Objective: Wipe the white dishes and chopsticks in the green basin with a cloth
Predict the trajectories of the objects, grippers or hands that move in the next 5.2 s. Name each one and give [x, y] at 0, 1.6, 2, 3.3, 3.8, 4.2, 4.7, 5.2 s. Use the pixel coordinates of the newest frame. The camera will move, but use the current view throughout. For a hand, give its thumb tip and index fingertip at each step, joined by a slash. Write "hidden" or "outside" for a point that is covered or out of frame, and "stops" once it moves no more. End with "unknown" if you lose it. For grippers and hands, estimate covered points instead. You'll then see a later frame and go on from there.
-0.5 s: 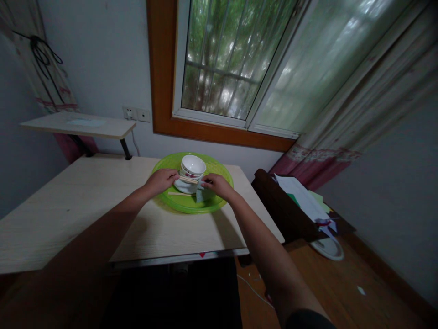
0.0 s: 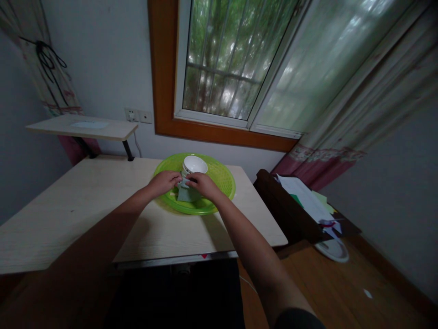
pair of wooden chopsticks: [184, 180] [188, 180] [189, 178] [191, 168] [190, 172] [190, 175] [187, 172] [189, 180]
gray-green cloth: [187, 192] [199, 194] [209, 194] [207, 186] [210, 178] [206, 176] [193, 188] [206, 191]
left hand: [181, 179]/[178, 184] [177, 173]/[175, 179] [176, 171]/[176, 177] [188, 170]/[186, 172] unknown
right hand: [187, 183]/[184, 180] [200, 186]/[196, 183] [212, 187]/[209, 186] [212, 178]/[213, 177] [213, 168]/[213, 168] [211, 167]/[211, 166] [197, 183]/[196, 180] [205, 184]/[202, 182]

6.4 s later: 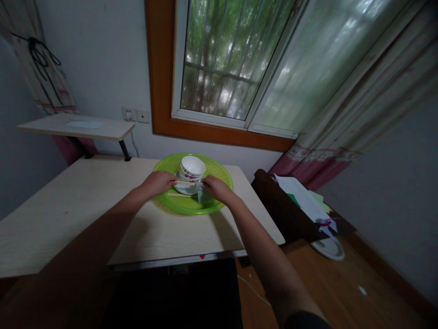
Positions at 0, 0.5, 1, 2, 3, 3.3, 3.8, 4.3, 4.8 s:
gray-green cloth: [203, 192] [191, 192] [205, 191] [201, 190] [203, 189] [187, 191] [204, 191] [188, 191] [189, 193]
left hand: [177, 183]/[175, 186] [184, 186]/[182, 186] [171, 180]/[170, 183] [170, 180]/[169, 182] [172, 181]/[171, 183] [182, 185]/[181, 187] [168, 180]/[166, 183] [182, 185]/[181, 188] [182, 182]/[180, 187]
right hand: [202, 186]/[197, 184] [192, 188]/[187, 184] [207, 186]/[205, 184] [203, 184]/[200, 183] [203, 184]/[202, 183] [189, 186]/[188, 183] [204, 185]/[203, 184] [189, 187]/[187, 184] [189, 184]/[187, 184]

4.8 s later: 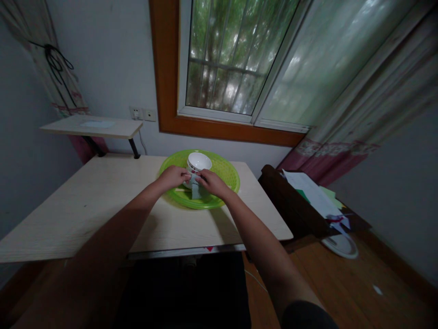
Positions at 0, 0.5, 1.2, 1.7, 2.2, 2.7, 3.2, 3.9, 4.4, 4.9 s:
gray-green cloth: [196, 187] [196, 186] [202, 186] [200, 186] [200, 186] [199, 185] [204, 187] [206, 187] [216, 182] [201, 173]
left hand: [189, 177]/[188, 182] [189, 177]/[188, 182] [181, 173]/[181, 178] [185, 175]/[184, 180] [181, 172]/[180, 177] [184, 175]/[183, 180] [176, 171]/[175, 176] [184, 175]/[186, 173] [178, 175]/[181, 176] [189, 180]/[187, 181]
right hand: [196, 179]/[194, 179] [196, 178]/[195, 179] [202, 179]/[201, 179] [200, 179]/[198, 178] [201, 180]/[199, 179] [200, 180]/[198, 178] [204, 180]/[203, 179] [207, 177]/[206, 177] [219, 173]/[217, 173] [202, 173]/[201, 173]

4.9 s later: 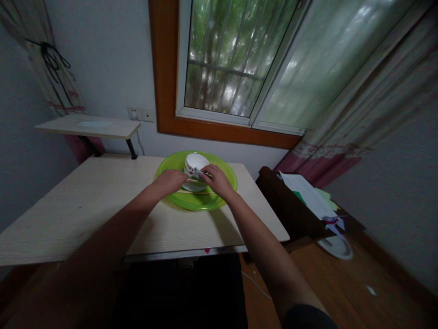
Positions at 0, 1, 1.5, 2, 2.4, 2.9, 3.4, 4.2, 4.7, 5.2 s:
gray-green cloth: [199, 175] [196, 185] [194, 186] [192, 187] [193, 186] [199, 186] [195, 188] [205, 186] [218, 177] [201, 183]
right hand: [200, 174]/[199, 174] [199, 183]/[196, 179] [197, 183]/[194, 178] [195, 183]/[192, 180] [197, 182]/[194, 179] [202, 182]/[200, 180] [199, 183]/[196, 180] [208, 180]/[206, 178] [218, 170]/[218, 169] [203, 180]/[204, 180]

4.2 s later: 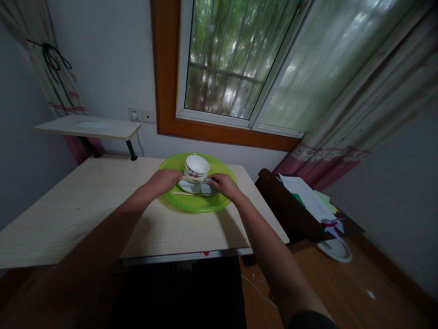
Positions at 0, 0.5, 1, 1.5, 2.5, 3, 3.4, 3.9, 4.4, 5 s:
gray-green cloth: [205, 188] [218, 179] [201, 185] [199, 187] [213, 175] [209, 179] [209, 179] [210, 179] [218, 177] [210, 182]
right hand: [208, 182]/[206, 180] [218, 172]/[218, 171] [203, 182]/[204, 182] [202, 186]/[199, 183] [214, 169]/[212, 170] [205, 177]/[205, 176] unknown

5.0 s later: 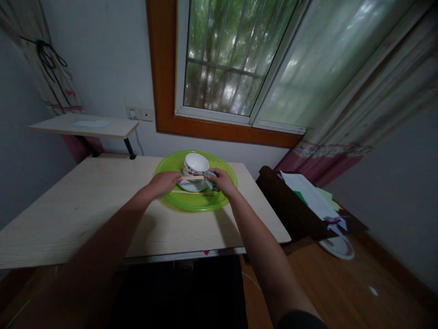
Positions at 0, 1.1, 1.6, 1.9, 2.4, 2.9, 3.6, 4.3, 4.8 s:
gray-green cloth: [209, 180] [208, 176] [214, 177] [213, 178] [211, 181] [209, 181] [206, 175] [200, 187] [205, 184]
right hand: [205, 176]/[206, 174] [204, 174]/[202, 171] [210, 171]/[213, 168] unknown

